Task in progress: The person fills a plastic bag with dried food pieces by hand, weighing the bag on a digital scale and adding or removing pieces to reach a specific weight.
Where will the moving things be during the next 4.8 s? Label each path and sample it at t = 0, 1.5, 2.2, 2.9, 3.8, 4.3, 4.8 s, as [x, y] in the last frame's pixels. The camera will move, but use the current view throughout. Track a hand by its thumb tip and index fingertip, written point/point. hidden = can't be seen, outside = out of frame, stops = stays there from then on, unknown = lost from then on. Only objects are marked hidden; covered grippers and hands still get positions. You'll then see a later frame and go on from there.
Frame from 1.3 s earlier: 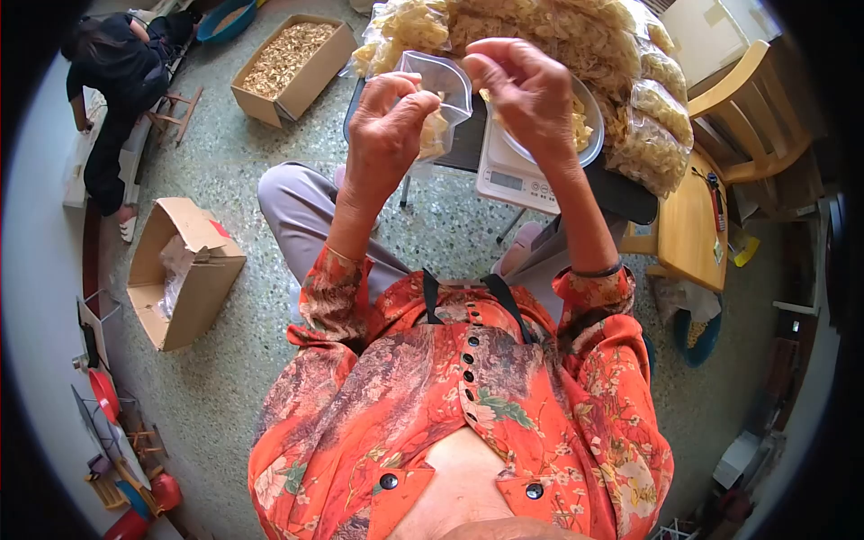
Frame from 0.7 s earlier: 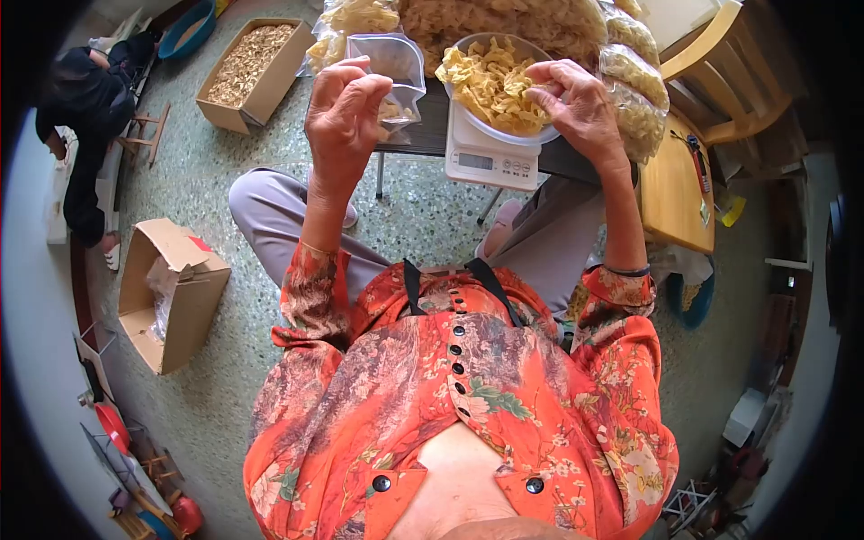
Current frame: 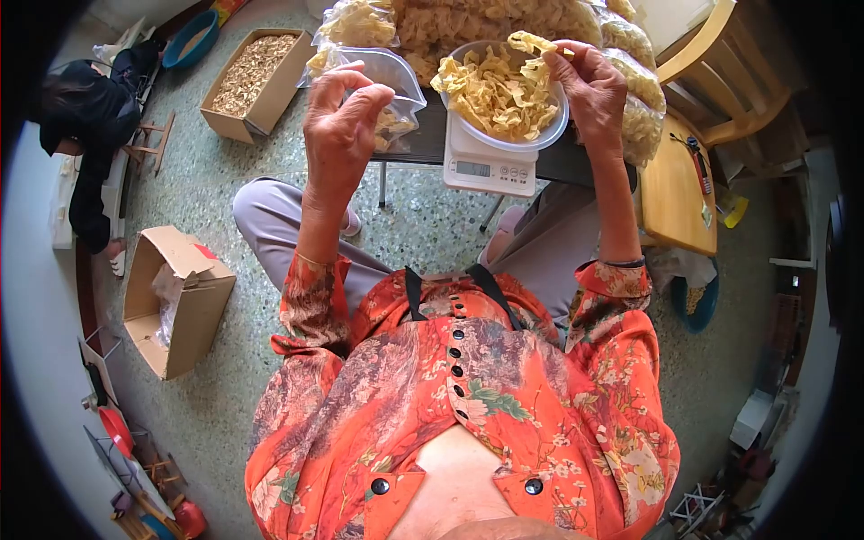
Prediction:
yellow dried food piece: [532, 43] [396, 58] hidden hidden hidden hidden hidden
right hand: [545, 54]/[546, 47] [409, 51]/[410, 46] [409, 57]/[403, 45] [524, 86]/[522, 61] [481, 35]/[478, 30] [410, 61]/[406, 48] [527, 97]/[519, 76]

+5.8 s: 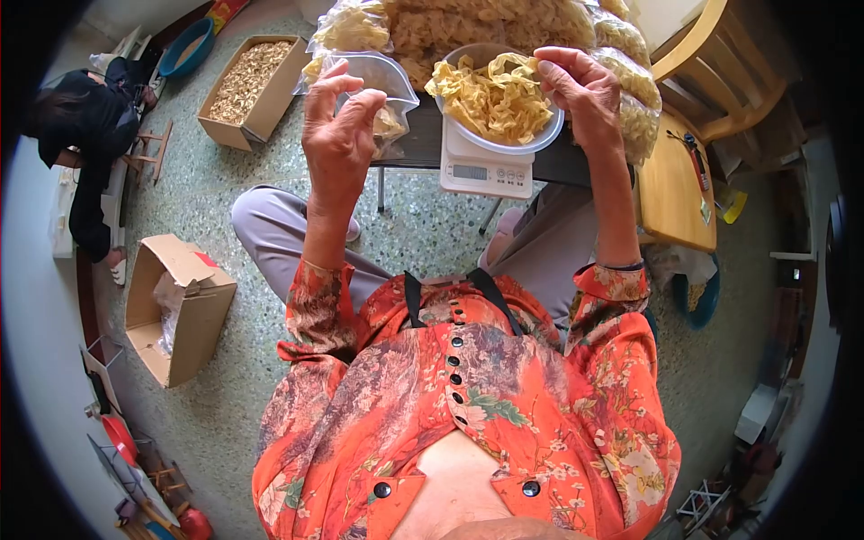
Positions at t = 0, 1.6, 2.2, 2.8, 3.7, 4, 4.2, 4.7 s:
yellow dried food piece: hidden [516, 72] [505, 42] hidden hidden hidden hidden hidden
yellow dried food piece: hidden hidden hidden hidden [515, 85] [513, 70] [496, 51] [382, 69]
right hand: [540, 65]/[535, 56] [528, 71]/[526, 64] [527, 45]/[527, 37] [459, 36]/[458, 29] [522, 87]/[523, 75] [523, 65]/[526, 56] [507, 42]/[510, 32] [404, 50]/[405, 40]

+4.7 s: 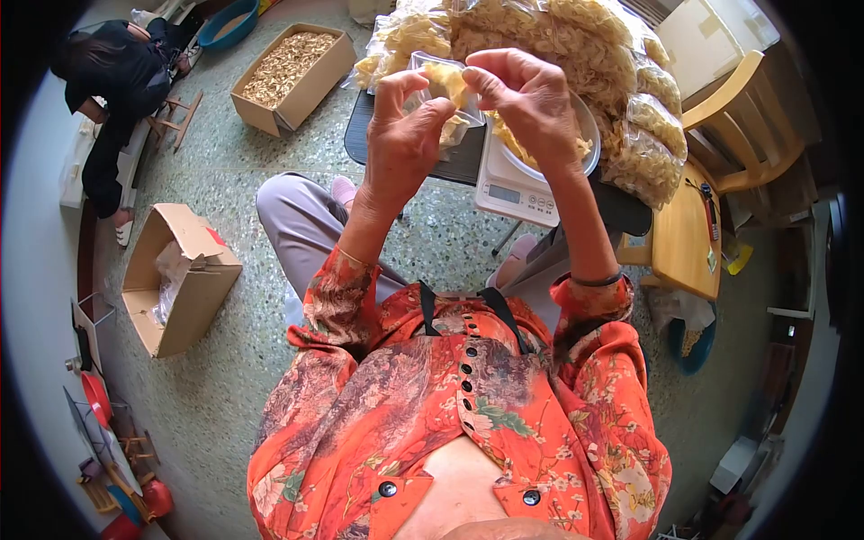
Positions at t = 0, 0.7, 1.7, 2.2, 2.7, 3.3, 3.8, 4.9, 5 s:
clump of yellow dried food: hidden [502, 112] [559, 95] hidden hidden hidden hidden hidden hidden
curled yellow dried food strip: hidden hidden hidden hidden [528, 105] [583, 86] [572, 70] [432, 85] [442, 91]
left hand: [447, 114]/[453, 104] [436, 109]/[438, 99] [439, 108]/[439, 100] [439, 109]/[442, 98] [447, 111]/[450, 101] [438, 110]/[443, 95] [445, 103]/[445, 95] [434, 103]/[434, 94] [432, 103]/[431, 95]
right hand: [471, 68]/[472, 58] [490, 132]/[489, 91] [579, 102]/[581, 87] [588, 125]/[584, 107] [532, 115]/[531, 96] [595, 76]/[594, 69] [598, 60]/[597, 63] [451, 117]/[446, 97] [454, 116]/[453, 103]

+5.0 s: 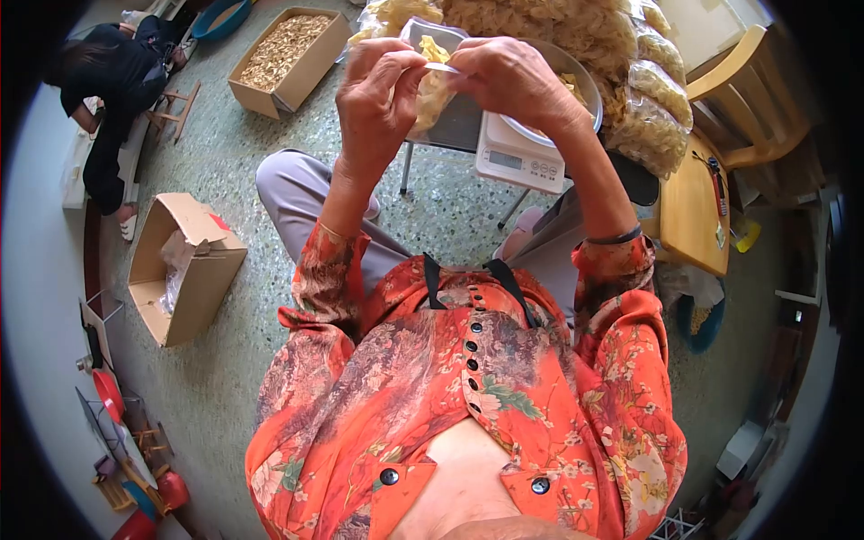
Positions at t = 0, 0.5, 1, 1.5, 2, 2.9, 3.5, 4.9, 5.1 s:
clear plastic zip bag: [432, 78] [407, 70] [417, 91] [415, 87] [412, 82] [412, 85] [413, 84] [419, 84] [410, 88]
left hand: [422, 66]/[421, 57] [387, 56]/[378, 49] [391, 71]/[387, 64] [393, 86]/[397, 68] [398, 101]/[402, 88] [390, 105]/[403, 100] [413, 122]/[421, 95] [423, 119]/[424, 109] [416, 126]/[422, 103]
right hand: [448, 80]/[447, 67] [441, 49]/[428, 45] [449, 64]/[436, 59] [428, 105]/[426, 84] [431, 90]/[427, 76] [423, 110]/[421, 94] [422, 127]/[427, 108] stops

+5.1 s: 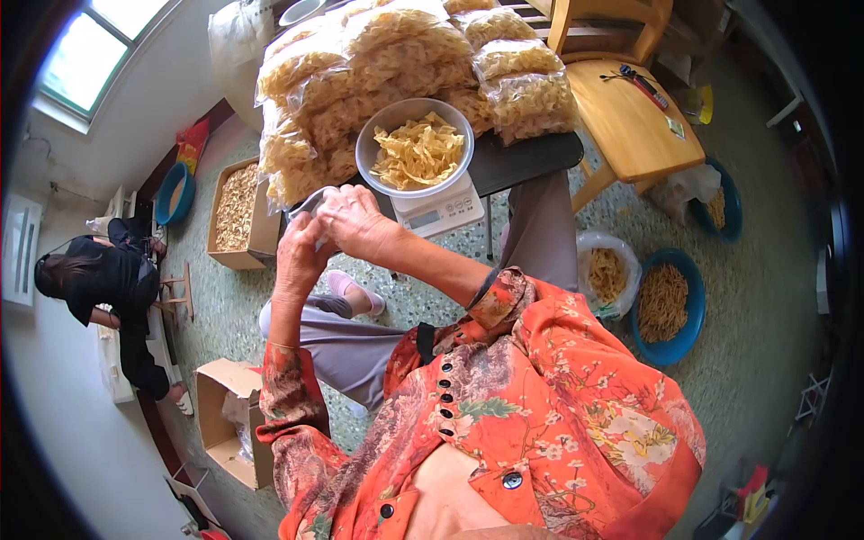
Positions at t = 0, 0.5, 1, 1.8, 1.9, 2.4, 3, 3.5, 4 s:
yellow dried food piece: hidden hidden hidden hidden hidden hidden [388, 144] [372, 124] hidden
left hand: [335, 239]/[327, 222] [314, 221]/[305, 217] [301, 223]/[298, 217] [298, 216]/[294, 210] [299, 218]/[296, 210] [302, 213]/[297, 206] [315, 208]/[308, 201] [318, 204]/[312, 198] [318, 213]/[308, 209]
right hand: [334, 238]/[329, 223] [314, 211]/[318, 204] [310, 212]/[316, 201] [311, 196]/[307, 184] [329, 165]/[322, 150] [394, 141]/[395, 134] [389, 138]/[387, 129] [370, 99]/[376, 83] [331, 148]/[333, 141]

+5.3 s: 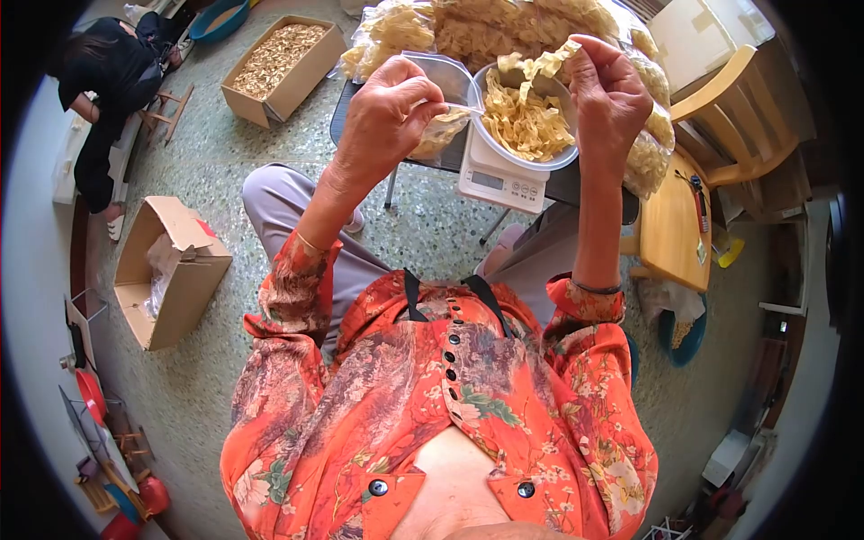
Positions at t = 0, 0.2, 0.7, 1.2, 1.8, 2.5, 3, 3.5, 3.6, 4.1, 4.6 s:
clear plastic zip bag: [441, 107] [442, 108] [441, 108] [441, 109] [441, 111] [440, 112] [436, 110] [429, 111] [425, 115] stops
long yellow dried food strip: [540, 63] [556, 49] [587, 36] [550, 106] [539, 105] [578, 59] [564, 39] [432, 72] [423, 72] [418, 72] [407, 73]
left hand: [440, 108]/[439, 99] [443, 107]/[440, 99] [441, 106]/[438, 97] [436, 109]/[435, 101] [437, 111]/[437, 101] [439, 111]/[436, 102] [426, 109]/[426, 102] [424, 116]/[424, 108] [425, 117]/[425, 109] [422, 120]/[420, 113] [413, 118]/[411, 112]
right hand: [571, 48]/[572, 40] [592, 28]/[596, 18] [646, 15]/[646, 9] [570, 99]/[563, 94] [536, 108]/[546, 99] [575, 58]/[577, 55] [564, 36]/[561, 33] [455, 82]/[457, 67] [446, 88]/[449, 72] [434, 99]/[435, 100] [415, 70]/[418, 57]

